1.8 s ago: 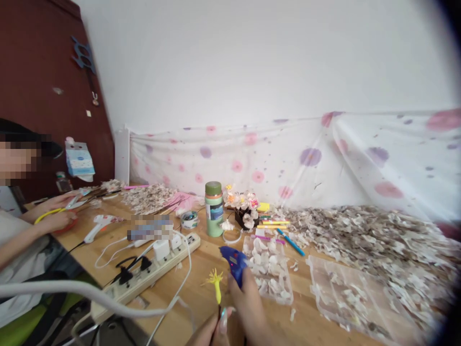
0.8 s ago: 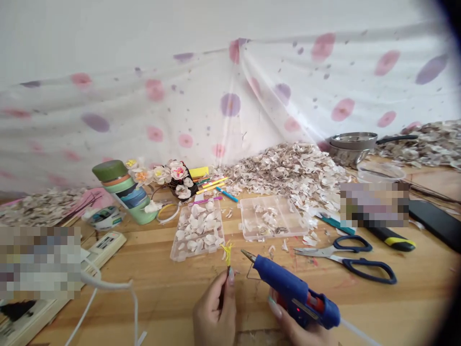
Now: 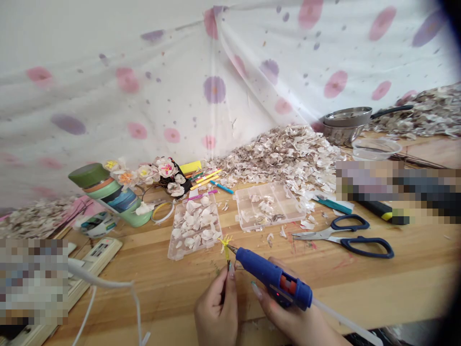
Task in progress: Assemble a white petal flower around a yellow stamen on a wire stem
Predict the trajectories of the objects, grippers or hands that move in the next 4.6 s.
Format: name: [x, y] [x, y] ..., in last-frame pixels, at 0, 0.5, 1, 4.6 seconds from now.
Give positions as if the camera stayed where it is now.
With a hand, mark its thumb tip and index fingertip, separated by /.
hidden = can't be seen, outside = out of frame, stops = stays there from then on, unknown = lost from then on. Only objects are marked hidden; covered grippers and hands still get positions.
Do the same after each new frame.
yellow stamen on wire stem: [227, 251] [228, 250] [228, 250] [210, 250]
blue hot glue gun: [272, 277] [273, 278] [273, 278] [123, 270]
left hand: [233, 270]/[234, 264] [232, 270]/[235, 263] [232, 269]/[235, 263] [193, 270]/[209, 266]
right hand: [257, 287]/[263, 296] [257, 286]/[263, 297] [256, 285]/[260, 296] [240, 221]/[236, 227]

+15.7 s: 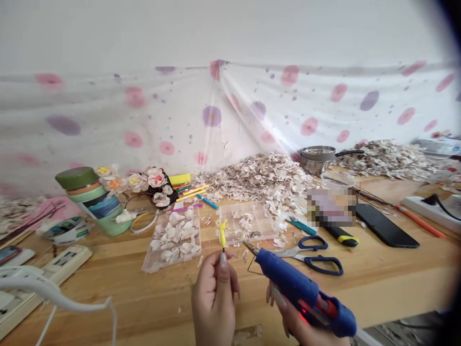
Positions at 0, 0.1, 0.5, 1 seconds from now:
yellow stamen on wire stem: [223, 236] [226, 237] [236, 240] [238, 240]
left hand: [228, 255]/[229, 254] [230, 255]/[231, 257] [240, 259]/[241, 266] [241, 260]/[243, 270]

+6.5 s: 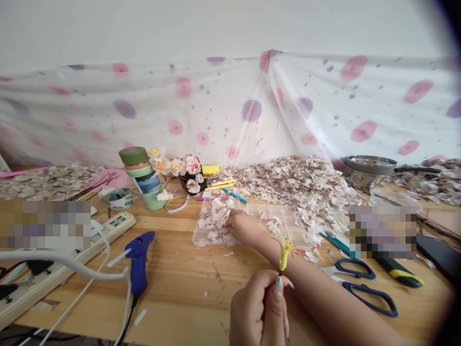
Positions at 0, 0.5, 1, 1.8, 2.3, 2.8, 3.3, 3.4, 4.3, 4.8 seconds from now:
yellow stamen on wire stem: hidden [214, 232] [214, 229] [211, 208] [204, 209] [198, 206] [188, 205] [189, 206] [209, 206] [271, 173]
small white petal: hidden hidden hidden hidden hidden hidden hidden hidden [222, 213] [288, 189]
right hand: [223, 230]/[225, 227] [231, 225]/[230, 225] [248, 246]/[242, 251] [248, 233]/[238, 233] [235, 233]/[224, 232] [212, 234]/[211, 226] [210, 233]/[209, 226] [210, 234]/[209, 227] [221, 213]/[220, 215] [289, 193]/[283, 186]

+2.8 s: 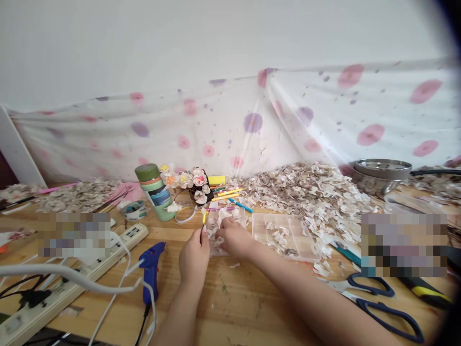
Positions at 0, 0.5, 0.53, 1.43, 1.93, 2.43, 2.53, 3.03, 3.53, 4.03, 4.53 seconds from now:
yellow stamen on wire stem: [205, 217] [195, 216] [195, 217] [213, 217] [269, 186] [318, 189] [317, 189] [319, 192] [290, 186] [294, 197] [298, 200]
small white petal: hidden hidden hidden [226, 224] [287, 201] [334, 204] [333, 207] [339, 212] [336, 199] [307, 187] [309, 189]
left hand: [206, 230]/[205, 235] [201, 228]/[200, 234] [201, 228]/[200, 235] [219, 223]/[223, 235] [282, 198]/[277, 216] [332, 208]/[325, 232] [329, 208]/[323, 231] [332, 212]/[326, 233] [288, 195]/[281, 218] [289, 206]/[281, 228] [295, 206]/[285, 230]
right hand: [217, 245]/[217, 237] [216, 244]/[215, 237] [216, 245]/[215, 238] [225, 224]/[225, 226] [287, 205]/[281, 198] [339, 219]/[339, 209] [339, 222]/[338, 213] [343, 216]/[345, 218] [331, 195]/[335, 199] [315, 195]/[317, 199] [316, 192]/[318, 195]

